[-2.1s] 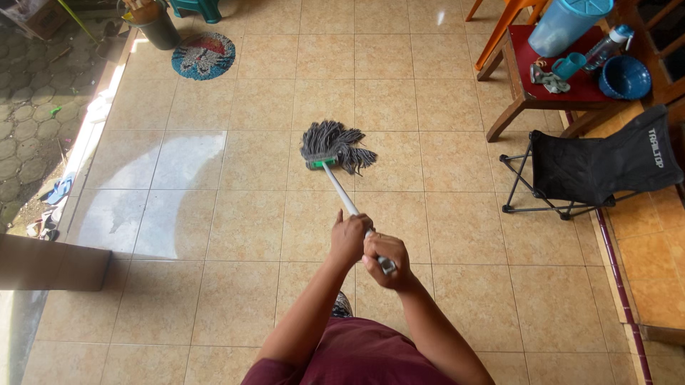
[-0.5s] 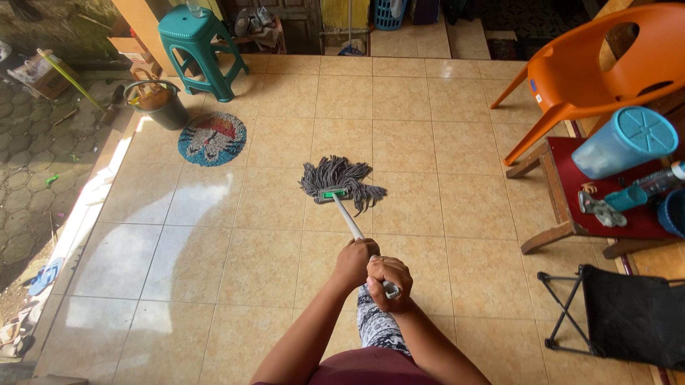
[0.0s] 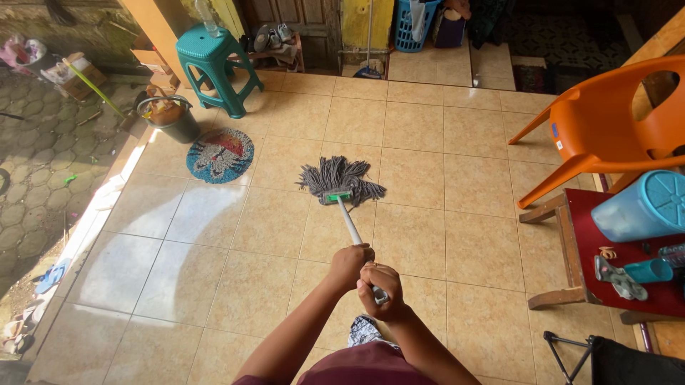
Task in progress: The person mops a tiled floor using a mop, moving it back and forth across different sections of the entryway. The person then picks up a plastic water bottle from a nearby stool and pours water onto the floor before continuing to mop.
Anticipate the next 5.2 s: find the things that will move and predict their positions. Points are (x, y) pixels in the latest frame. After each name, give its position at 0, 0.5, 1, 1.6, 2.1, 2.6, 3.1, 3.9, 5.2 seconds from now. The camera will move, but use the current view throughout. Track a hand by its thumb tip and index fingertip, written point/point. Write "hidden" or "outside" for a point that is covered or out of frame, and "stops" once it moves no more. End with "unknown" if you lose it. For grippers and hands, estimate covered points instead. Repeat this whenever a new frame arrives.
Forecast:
gray string mop with long handle: (340, 201) (341, 150) (344, 141) (352, 160) (384, 156) (403, 170) (379, 228) (286, 305) (196, 218)
left hand: (367, 269)/(366, 265) (368, 226)/(367, 220) (369, 215)/(369, 210) (372, 228)/(373, 224) (390, 232)/(391, 227) (389, 241)/(389, 240) (347, 302)/(355, 293) (244, 343)/(260, 334) (162, 247)/(174, 245)
right hand: (362, 282)/(372, 288) (358, 223)/(366, 227) (353, 207)/(360, 213) (358, 218)/(363, 224) (373, 221)/(380, 228) (361, 236)/(367, 245) (318, 290)/(316, 303) (216, 313)/(208, 327) (124, 217)/(112, 224)

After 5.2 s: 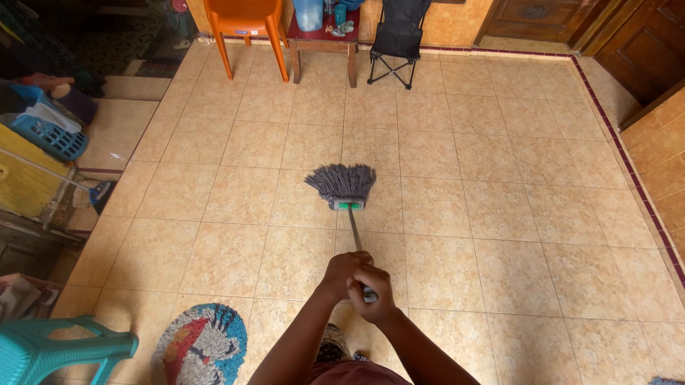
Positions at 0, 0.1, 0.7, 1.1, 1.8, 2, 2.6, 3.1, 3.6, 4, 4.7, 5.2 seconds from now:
gray string mop with long handle: (350, 209) (343, 219) (289, 238) (292, 217) (384, 267) (399, 287) (494, 329) (597, 334) (674, 336) outside outside outside
left hand: (366, 287)/(362, 275) (365, 292)/(363, 279) (296, 299)/(294, 290) (290, 279)/(296, 262) (346, 320)/(353, 313) (358, 328)/(363, 323) (430, 329)/(431, 340) (524, 354)/(514, 366) (578, 360)/(571, 357) (641, 347)/(631, 337) outside outside
right hand: (352, 283)/(363, 292) (347, 285)/(355, 295) (255, 292)/(269, 308) (239, 277)/(243, 288) (309, 304)/(308, 311) (319, 314)/(319, 317) (394, 322)/(395, 330) (498, 341)/(497, 353) (559, 337)/(559, 351) (633, 315)/(633, 327) outside outside

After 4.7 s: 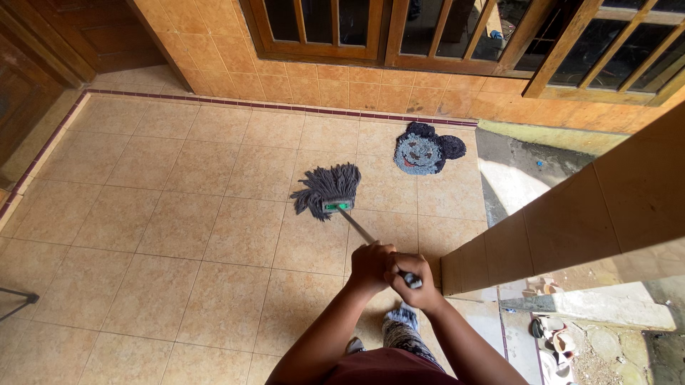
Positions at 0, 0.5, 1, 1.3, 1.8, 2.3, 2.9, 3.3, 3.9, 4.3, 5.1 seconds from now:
gray string mop with long handle: (340, 210) (340, 157) (350, 123) (363, 115) (358, 102) (358, 107) (350, 116) (361, 144) (357, 162) (350, 159) (382, 180)
left hand: (398, 262)/(391, 262) (377, 217)/(374, 214) (393, 186)/(390, 183) (403, 162)/(397, 160) (399, 160)/(395, 158) (407, 171)/(402, 171) (390, 189)/(386, 187) (389, 205)/(383, 202) (391, 220)/(383, 217) (377, 230)/(375, 228) (404, 253)/(400, 253)
right hand: (389, 276)/(399, 281) (373, 227)/(378, 229) (398, 184)/(403, 186) (408, 148)/(414, 152) (401, 154)/(407, 156) (412, 160)/(416, 163) (388, 188)/(396, 190) (384, 198)/(393, 204) (379, 216)/(383, 224) (359, 235)/(363, 240) (387, 260)/(393, 267)

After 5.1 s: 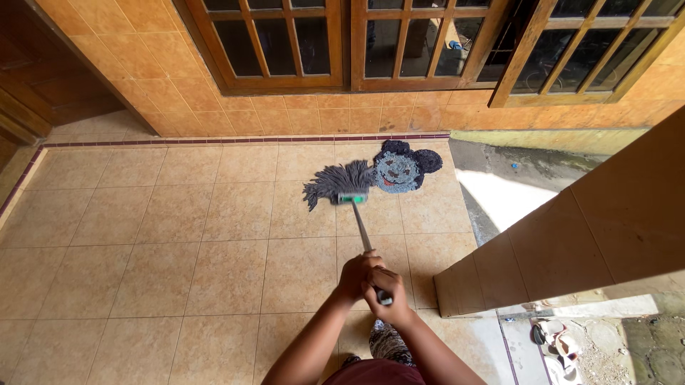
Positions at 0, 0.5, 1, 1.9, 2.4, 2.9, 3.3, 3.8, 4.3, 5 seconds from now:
gray string mop with long handle: (353, 202) (362, 170) (371, 164) (355, 172) (332, 196) (346, 250) (372, 277) (388, 283) outside outside
left hand: (384, 273)/(380, 273) (387, 238)/(385, 235) (403, 214)/(399, 212) (388, 239)/(385, 234) (353, 276)/(352, 274) (352, 304)/(352, 303) (385, 334)/(383, 324) (414, 359)/(410, 355) outside outside
right hand: (366, 285)/(373, 292) (376, 244)/(382, 247) (399, 215)/(406, 218) (383, 247)/(387, 248) (334, 287)/(341, 293) (321, 316)/(326, 318) (362, 342)/(368, 349) (397, 380)/outside outside outside

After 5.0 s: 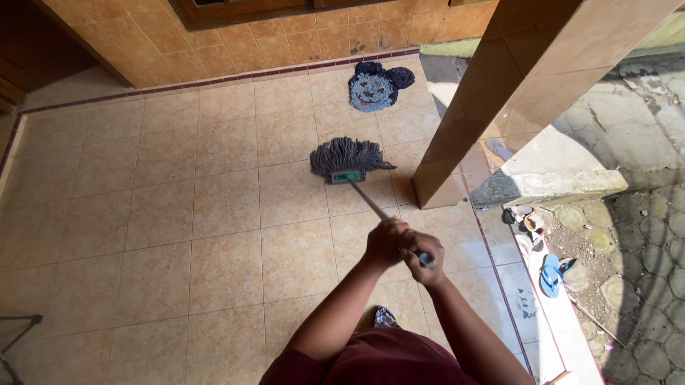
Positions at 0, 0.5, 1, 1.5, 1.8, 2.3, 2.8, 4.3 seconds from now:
gray string mop with long handle: (350, 182) (324, 194) (313, 180) (320, 191) (367, 254) (377, 266) (393, 275) outside
left hand: (409, 236)/(405, 235) (394, 255)/(393, 253) (362, 233)/(356, 234) (364, 241)/(361, 240) (393, 313)/(385, 307) (409, 334)/(402, 330) (423, 342)/(419, 340) outside
right hand: (405, 250)/(412, 256) (390, 276)/(397, 276) (351, 249)/(359, 252) (348, 259)/(353, 263) (371, 334)/(380, 339) (389, 371)/(400, 379) outside outside

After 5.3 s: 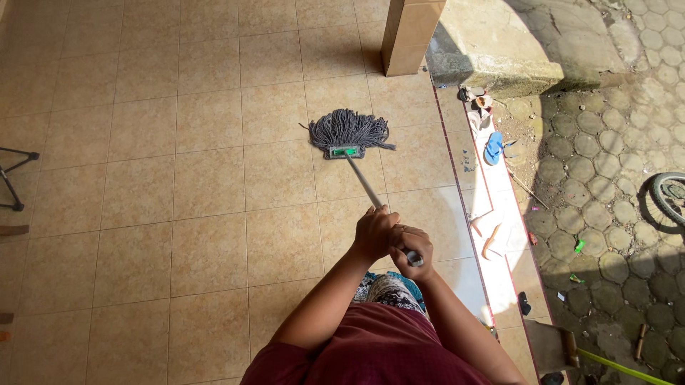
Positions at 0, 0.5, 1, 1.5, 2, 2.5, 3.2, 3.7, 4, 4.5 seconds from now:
gray string mop with long handle: (348, 157) (370, 184) (374, 191) (423, 195) (473, 263) (473, 221) (472, 132) (481, 87) (499, 79) (510, 57)
left hand: (399, 227)/(391, 228) (422, 255)/(412, 252) (411, 257)/(405, 254) (434, 282)/(434, 272) (485, 340)/(481, 329) (485, 293)/(481, 286) (486, 216)/(480, 212) (490, 173)/(486, 170) (509, 169)/(505, 168) (530, 130)/(523, 130)
right hand: (393, 250)/(402, 254) (426, 293)/(436, 293) (410, 288)/(421, 292) (433, 317)/(442, 320) (483, 382)/outside (483, 321)/(493, 329) (499, 225)/(506, 229) (493, 184)/(499, 187) (527, 166)/(537, 171) (544, 127)/(551, 131)

